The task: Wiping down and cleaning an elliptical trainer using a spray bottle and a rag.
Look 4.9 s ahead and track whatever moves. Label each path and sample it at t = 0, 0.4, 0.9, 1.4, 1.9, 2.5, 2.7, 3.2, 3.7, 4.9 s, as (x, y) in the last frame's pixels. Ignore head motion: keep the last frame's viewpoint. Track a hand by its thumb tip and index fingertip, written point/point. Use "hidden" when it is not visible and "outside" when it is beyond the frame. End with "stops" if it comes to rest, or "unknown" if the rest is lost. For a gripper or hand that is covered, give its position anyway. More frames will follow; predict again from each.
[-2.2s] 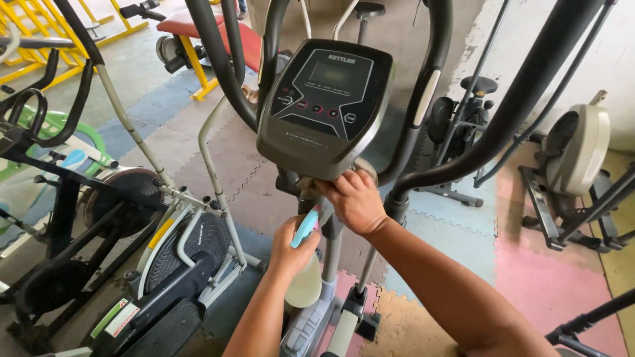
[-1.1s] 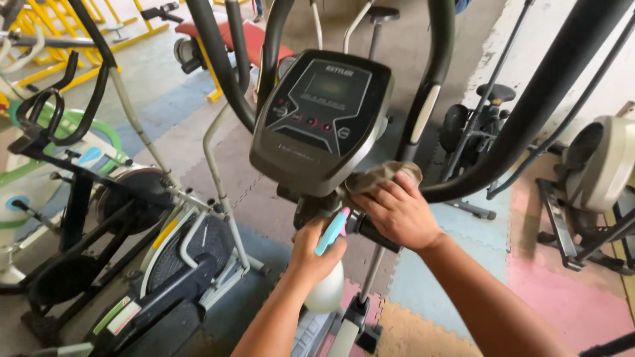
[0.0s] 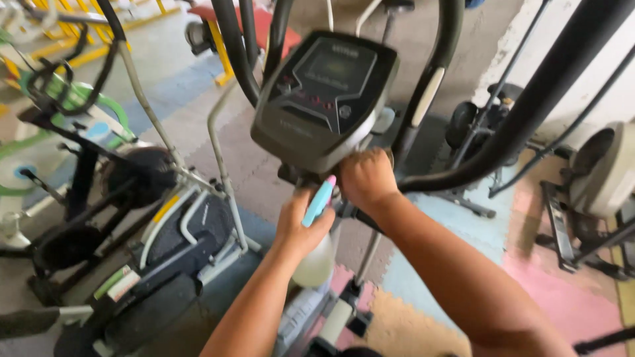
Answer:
white spray bottle with blue and pink trigger head: (316, 238) (329, 242) (345, 226) (362, 219) (377, 212) (382, 214) (380, 211) (375, 222) (332, 202) (325, 199)
gray-brown cleaning rag: (369, 157) (397, 129) (414, 115) (431, 187) (411, 113) (420, 102) (436, 69) (430, 94) (366, 113) (383, 60)
left hand: (327, 209)/(325, 197) (344, 215)/(343, 205) (360, 199)/(363, 183) (378, 193)/(383, 172) (389, 186)/(395, 157) (394, 185)/(396, 175) (392, 185)/(395, 174) (382, 192)/(387, 170) (351, 157)/(350, 127) (334, 171)/(343, 152)
right hand: (343, 178)/(352, 170) (424, 152)/(388, 137) (424, 138)/(404, 116) (426, 195)/(431, 172) (405, 126)/(444, 95) (411, 124)/(431, 85) (423, 93)/(444, 56) (400, 144)/(395, 120) (360, 135)/(384, 98) (370, 68)/(400, 40)

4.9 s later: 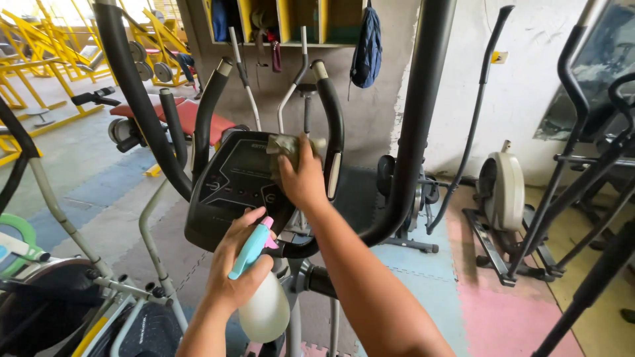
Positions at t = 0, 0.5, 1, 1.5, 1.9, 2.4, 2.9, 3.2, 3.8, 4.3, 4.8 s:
white spray bottle with blue and pink trigger head: (260, 286) (277, 293) (332, 261) (326, 259) (321, 279) (289, 348) (274, 334) (275, 330) (291, 332) (287, 330) (292, 338)
gray-brown cleaning rag: (292, 151) (360, 170) (353, 176) (348, 180) (344, 183) (325, 279) (288, 280) (286, 279) (293, 284) (297, 288) (315, 289)
left hand: (264, 256)/(269, 237) (293, 260)/(299, 242) (343, 244)/(346, 225) (337, 238)/(342, 222) (333, 256)/(336, 243) (298, 330)/(302, 309) (279, 321)/(277, 306) (281, 317)/(278, 304) (295, 315)/(291, 302) (293, 314)/(289, 301) (298, 320)/(293, 311)
right hand: (282, 159)/(301, 134) (339, 195)/(355, 161) (323, 124)/(326, 95) (334, 127)/(341, 118) (335, 190)/(338, 180) (324, 283)/(335, 251) (295, 291)/(285, 268) (292, 285)/(285, 258) (291, 258)/(290, 253) (302, 291)/(294, 269) (298, 306)/(297, 290)

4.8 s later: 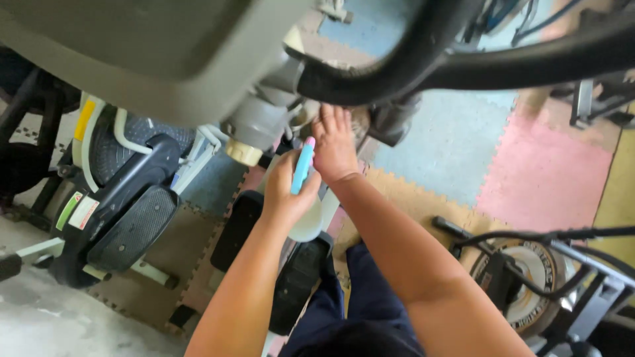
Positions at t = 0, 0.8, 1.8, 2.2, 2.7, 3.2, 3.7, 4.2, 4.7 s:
white spray bottle with blue and pink trigger head: (304, 194) (299, 200) (318, 207) (337, 193) (336, 208) (342, 203) (346, 201) (329, 213) (324, 219)
gray-brown cleaning rag: (342, 121) (313, 149) (339, 119) (419, 150) (412, 105) (402, 116) (402, 123) (381, 124) (381, 113)
left hand: (314, 174)/(308, 158) (307, 181)/(301, 162) (328, 182)/(326, 165) (352, 173)/(352, 151) (348, 186)/(349, 167) (354, 181)/(355, 161) (358, 181)/(360, 155) (344, 185)/(344, 164) (335, 186)/(328, 164)
right hand: (317, 139)/(317, 118) (317, 162)/(321, 145) (339, 142)/(331, 125) (423, 164)/(429, 143) (424, 106)/(405, 116) (416, 104)/(395, 104) (408, 112)/(390, 106) (407, 114)/(391, 98) (358, 140)/(354, 113)

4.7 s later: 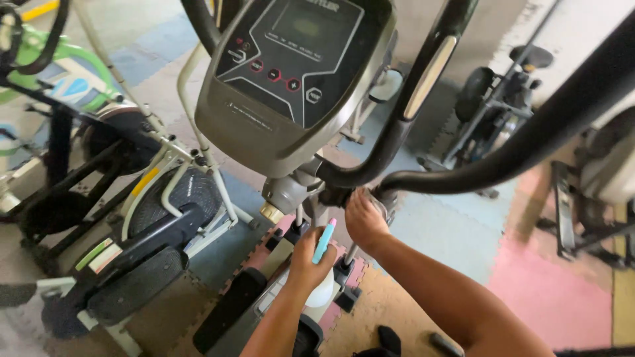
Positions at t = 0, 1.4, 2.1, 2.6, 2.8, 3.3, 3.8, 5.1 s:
white spray bottle with blue and pink trigger head: (319, 270) (400, 255) (405, 253) (401, 253) (393, 252) (374, 244) (361, 244) (339, 255)
gray-brown cleaning rag: (373, 203) (398, 212) (396, 163) (399, 162) (387, 185) (402, 208) (398, 217) (394, 174)
left hand: (331, 245)/(329, 229) (407, 236)/(398, 217) (413, 236)/(407, 219) (411, 236)/(404, 223) (403, 235)/(397, 220) (389, 227)/(392, 206) (379, 227)/(382, 208) (353, 235)/(355, 214)
right hand: (354, 220)/(353, 200) (395, 184)/(381, 184) (405, 171)/(393, 172) (409, 174)/(393, 178) (400, 189)/(389, 187) (407, 204)/(403, 194) (396, 223)/(403, 211) (373, 203)/(372, 202)

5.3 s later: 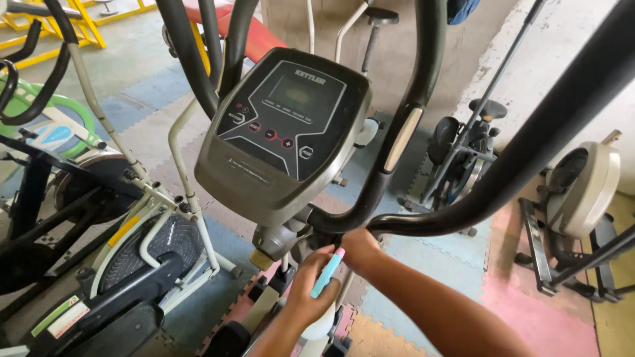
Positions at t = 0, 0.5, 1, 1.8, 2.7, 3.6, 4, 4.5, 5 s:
white spray bottle with blue and pink trigger head: (319, 297) (340, 288) (356, 290) (372, 289) (426, 281) (413, 272) (409, 282) stops
gray-brown cleaning rag: (387, 211) (404, 203) (447, 203) (408, 254) (529, 119) (462, 214) (504, 174) (427, 250) (552, 121)
left hand: (333, 276)/(334, 252) (353, 269)/(358, 249) (371, 268)/(376, 248) (382, 282)/(389, 255) (437, 271)/(444, 240) (421, 261)/(425, 233) (420, 260)/(423, 231) (425, 258)/(431, 229) (429, 260)/(438, 233)
right hand: (341, 242)/(342, 232) (383, 233)/(377, 218) (430, 231)/(430, 214) (412, 264)/(401, 237) (507, 129)/(581, 80) (480, 193)/(444, 187) (537, 149)/(494, 151) (432, 235)/(432, 224) (490, 163)/(483, 134)

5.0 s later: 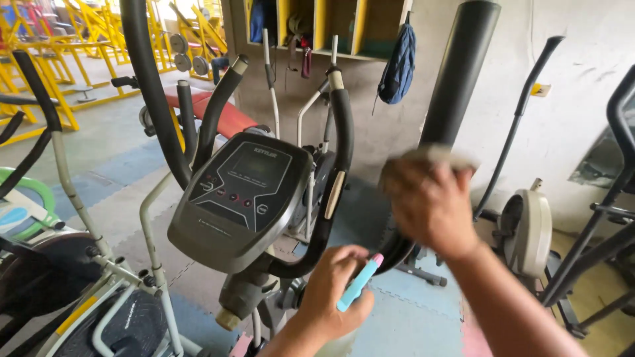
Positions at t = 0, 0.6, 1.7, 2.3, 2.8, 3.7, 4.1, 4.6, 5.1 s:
white spray bottle with blue and pink trigger head: (349, 303) (329, 283) (333, 280) (338, 278) (337, 278) (337, 277) (341, 271) (367, 253) (405, 217)
gray-brown cleaning rag: (425, 171) (427, 154) (409, 205) (409, 217) (400, 243) (419, 183) (424, 155) (433, 135) (470, 90)
left hand: (363, 283)/(367, 260) (352, 265)/(360, 246) (354, 261)/(359, 246) (357, 261)/(363, 244) (358, 261)/(362, 245) (357, 259)/(367, 241) (353, 262)/(364, 244) (390, 231)/(400, 215) (425, 185)/(437, 171)
right hand: (396, 203)/(385, 182) (402, 200)/(401, 192) (389, 239)/(383, 224) (386, 242)/(378, 221) (386, 260)/(393, 236) (404, 204)/(417, 176) (404, 185)/(410, 154) (397, 188)/(397, 166) (420, 156)/(421, 128)

